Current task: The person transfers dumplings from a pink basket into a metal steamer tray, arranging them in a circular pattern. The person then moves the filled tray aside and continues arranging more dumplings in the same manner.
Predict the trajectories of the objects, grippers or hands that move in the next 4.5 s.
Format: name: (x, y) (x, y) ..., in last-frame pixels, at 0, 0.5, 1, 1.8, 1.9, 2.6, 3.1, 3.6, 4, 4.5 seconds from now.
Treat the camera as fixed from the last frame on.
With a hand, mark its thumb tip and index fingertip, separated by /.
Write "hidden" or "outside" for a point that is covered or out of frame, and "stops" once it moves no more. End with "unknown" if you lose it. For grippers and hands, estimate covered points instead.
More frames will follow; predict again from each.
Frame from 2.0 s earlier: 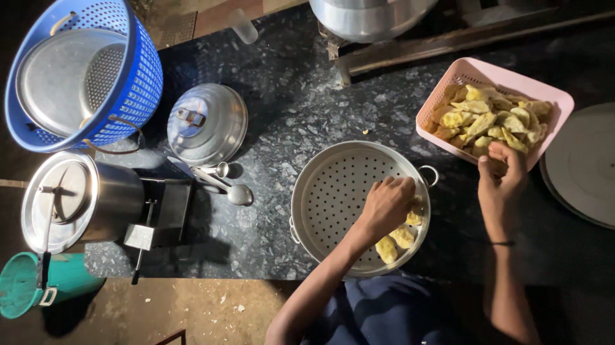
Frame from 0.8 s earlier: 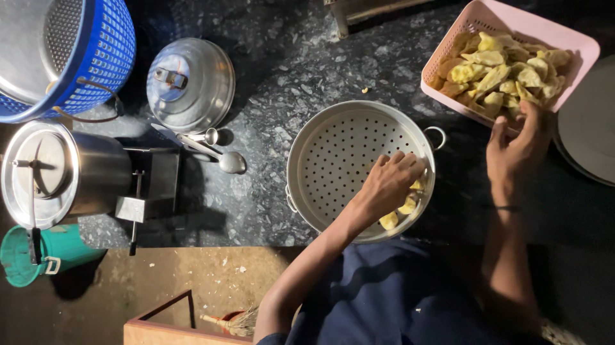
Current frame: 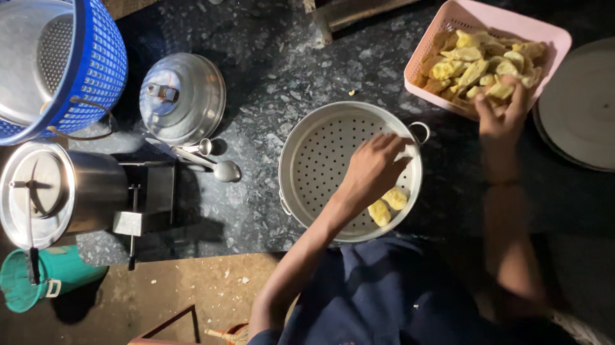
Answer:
pink plastic basket: (486, 60) (486, 60) (486, 60) (486, 60) (486, 60) (486, 60) (486, 60) (490, 62) (484, 148) (466, 142)
yellow dumpling: (395, 198) (396, 202) (400, 160) (503, 99) hidden hidden hidden hidden hidden hidden
yellow dumpling: (380, 213) (380, 213) (380, 213) (381, 214) (381, 216) (457, 174) (520, 71) hidden hidden hidden
left hand: (410, 161)/(413, 145) (392, 216)/(409, 191) (411, 167)/(402, 150) (373, 216)/(400, 207) (373, 216)/(399, 208) (451, 188)/(449, 157) (455, 190)/(456, 171) (389, 221)/(388, 202) (375, 208)/(373, 187) (421, 234)/(426, 217)
right hand: (479, 92)/(499, 78) (482, 123)/(504, 101) (481, 128)/(489, 116) (491, 102)/(515, 88) (497, 112)/(524, 98) (515, 180)/(498, 149) (506, 69)/(532, 43) (479, 125)/(476, 109) (447, 200)/(447, 198) (489, 193)/(497, 183)

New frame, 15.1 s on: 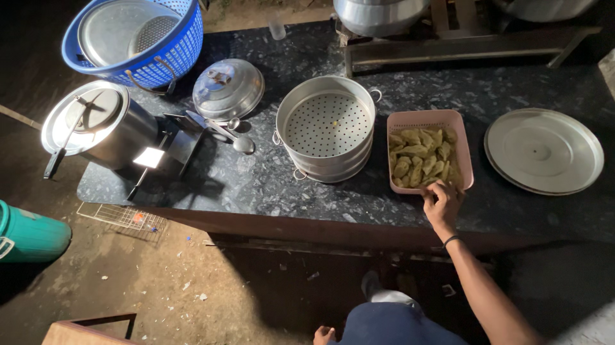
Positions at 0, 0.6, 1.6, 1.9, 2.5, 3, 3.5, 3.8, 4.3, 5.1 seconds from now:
pink plastic basket: (429, 151) (429, 151) (429, 151) (429, 151) (429, 151) (429, 151) (429, 151) (429, 151) (429, 151) (406, 169)
left hand: (344, 313)/(340, 316) (345, 312)/(340, 316) (350, 312)/(343, 314) (349, 308)/(344, 312) (348, 308)/(343, 313) (346, 309)/(341, 313) (341, 308)/(336, 312) (344, 307)/(340, 309) (362, 255)/(360, 256) (371, 213)/(371, 215)
right hand: (422, 187)/(428, 192) (421, 187)/(428, 192) (422, 192)/(426, 195) (424, 192)/(429, 197) (423, 193)/(428, 197) (422, 193)/(427, 196) (419, 195)/(425, 199) (423, 197)/(423, 198) (439, 193)/(451, 191) (444, 238)/(443, 238)

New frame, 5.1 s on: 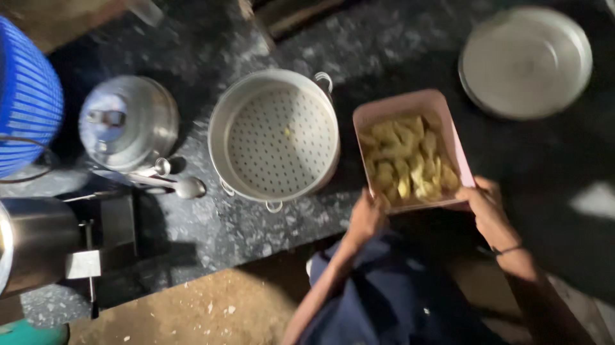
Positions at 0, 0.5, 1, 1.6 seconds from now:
pink plastic basket: (411, 151) (427, 189) (408, 182) (411, 129)
left hand: (380, 202)/(378, 199) (364, 228)/(374, 205) (360, 222)/(364, 200) (371, 179)/(382, 181)
right hand: (459, 192)/(458, 191) (452, 254)/(455, 242) (439, 240)/(444, 223) (452, 171)/(451, 160)

